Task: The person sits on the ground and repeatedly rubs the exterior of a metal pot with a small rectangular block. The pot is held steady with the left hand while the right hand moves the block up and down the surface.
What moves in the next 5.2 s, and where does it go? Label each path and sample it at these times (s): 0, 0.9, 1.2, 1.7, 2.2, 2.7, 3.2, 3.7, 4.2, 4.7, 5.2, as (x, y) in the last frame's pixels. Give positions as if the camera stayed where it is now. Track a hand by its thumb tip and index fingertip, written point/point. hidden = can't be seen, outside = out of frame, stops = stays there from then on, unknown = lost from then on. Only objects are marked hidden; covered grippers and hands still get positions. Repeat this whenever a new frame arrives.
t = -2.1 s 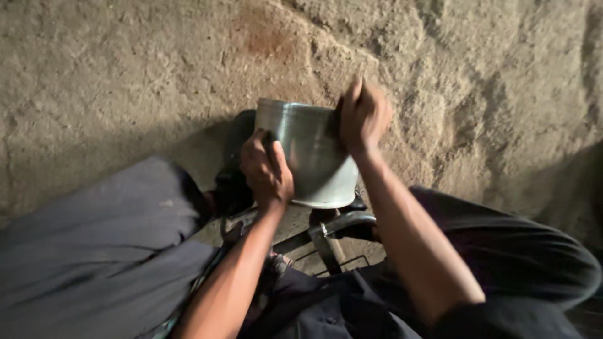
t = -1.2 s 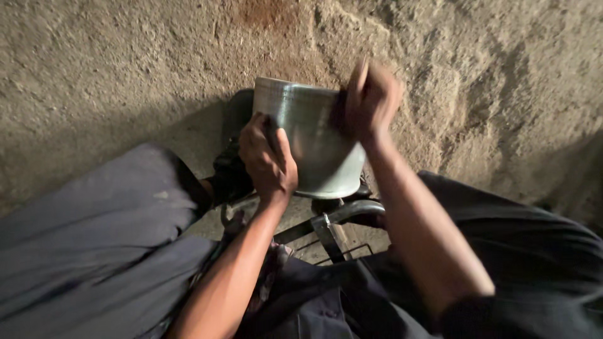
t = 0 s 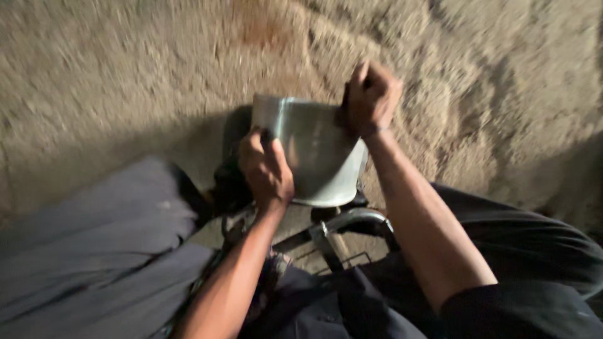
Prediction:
small dark rectangular block: (346, 104) (311, 179) (344, 91) (361, 94) (361, 91) (360, 108) (354, 128) (336, 162) (321, 178) (329, 175) (340, 168)
right hand: (365, 62)/(367, 84) (317, 147)/(326, 165) (363, 50)/(360, 75) (388, 44)/(381, 74) (377, 47)/(372, 76) (376, 74)/(368, 99) (367, 104)/(374, 85) (357, 127)/(356, 145) (338, 148)/(341, 169) (352, 145)/(345, 161) (358, 128)/(357, 145)

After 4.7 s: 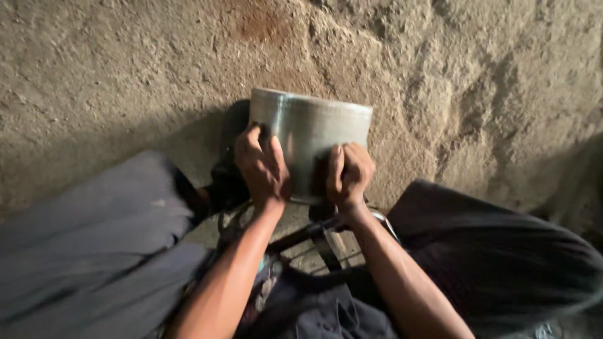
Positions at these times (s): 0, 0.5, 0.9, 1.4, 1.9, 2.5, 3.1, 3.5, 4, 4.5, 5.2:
small dark rectangular block: (328, 172) (339, 165) (368, 98) (372, 95) (369, 89) (352, 100) (320, 109) (309, 91) (313, 107) (305, 125) (314, 96)
left hand: (277, 138)/(257, 125) (277, 138)/(257, 125) (276, 135)/(257, 124) (277, 135)/(256, 124) (277, 135)/(257, 124) (276, 135)/(258, 123) (268, 132)/(263, 122) (263, 138)/(266, 127) (268, 140)/(270, 131) (264, 141)/(264, 132) (262, 137)/(263, 128)
right hand: (351, 143)/(343, 158) (358, 125)/(356, 143) (410, 49)/(395, 86) (403, 46)/(392, 80) (401, 26)/(389, 67) (373, 57)/(368, 86) (328, 72)/(335, 95) (319, 43)/(330, 67) (320, 62)/(332, 85) (303, 113)/(315, 122) (325, 43)/(337, 68)

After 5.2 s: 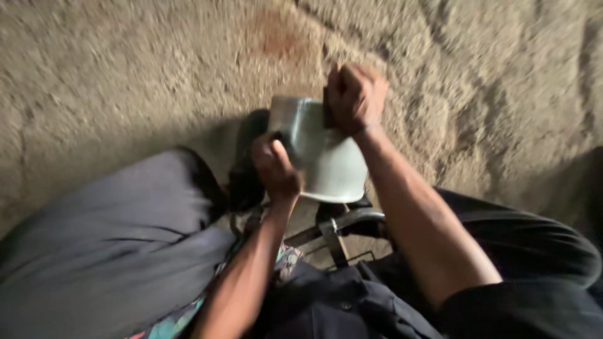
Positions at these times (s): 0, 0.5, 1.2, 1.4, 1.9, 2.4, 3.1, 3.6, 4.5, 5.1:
small dark rectangular block: (327, 108) (326, 104) (328, 117) (310, 178) (310, 176) (319, 150) (311, 178) (321, 181) (350, 101) (358, 116)
right hand: (339, 62)/(349, 84) (333, 69)/(342, 85) (336, 76)/(342, 98) (315, 142)/(324, 158) (312, 142)/(323, 157) (324, 115)/(331, 137) (317, 143)/(324, 161) (329, 146)/(341, 166) (367, 59)/(366, 85) (378, 67)/(372, 90)

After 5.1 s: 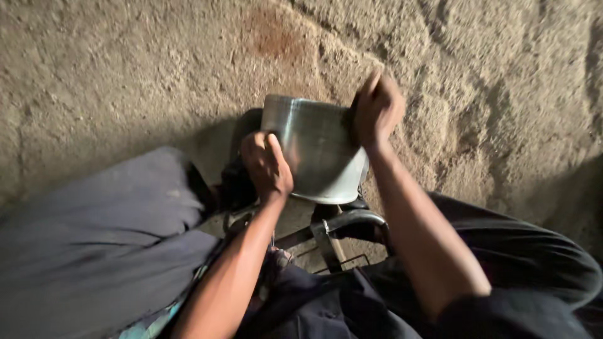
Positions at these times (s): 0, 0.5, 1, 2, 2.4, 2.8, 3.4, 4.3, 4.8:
small dark rectangular block: (354, 115) (359, 104) (357, 110) (349, 122) (324, 176) (345, 147) (351, 153) (370, 120) (365, 129)
right hand: (375, 65)/(369, 89) (385, 65)/(377, 86) (376, 68)/(372, 87) (366, 84)/(363, 107) (339, 145)/(345, 166) (368, 112)/(362, 138) (372, 120)/(366, 138) (385, 81)/(378, 109) (382, 90)/(377, 116)

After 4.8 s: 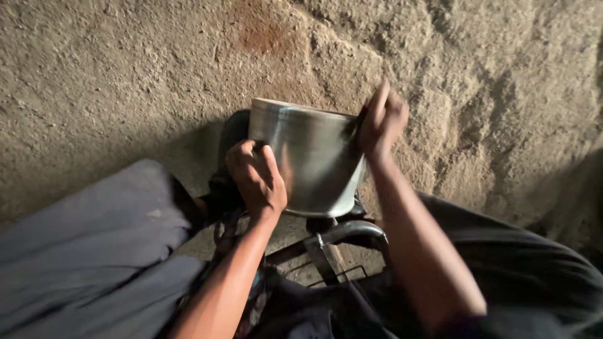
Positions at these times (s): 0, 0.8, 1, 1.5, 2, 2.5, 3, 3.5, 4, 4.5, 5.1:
small dark rectangular block: (361, 127) (352, 136) (328, 179) (317, 185) (327, 172) (342, 138) (351, 112) (351, 98) (370, 108) (360, 137) (372, 114)
right hand: (379, 84)/(373, 113) (385, 98)/(369, 121) (347, 146)/(346, 165) (336, 154)/(336, 171) (346, 139)/(345, 160) (359, 101)/(356, 120) (372, 73)/(364, 97) (376, 54)/(368, 85) (390, 67)/(377, 95) (384, 97)/(370, 122) (395, 70)/(384, 103)

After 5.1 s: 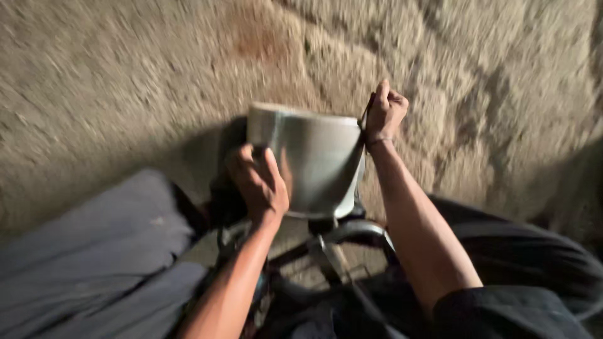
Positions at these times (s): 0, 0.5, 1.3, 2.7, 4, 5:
small dark rectangular block: (367, 114) (359, 139) (360, 120) (362, 139) (344, 118) (297, 115)
left hand: (271, 154)/(252, 148) (269, 154)/(253, 148) (269, 148)/(251, 143) (272, 153)/(254, 147) (269, 146)/(254, 142) (263, 146)/(264, 146)
right hand: (388, 71)/(379, 102) (384, 108)/(370, 121) (382, 74)/(370, 93) (386, 95)/(376, 119) (361, 77)/(358, 103) (296, 68)/(309, 90)

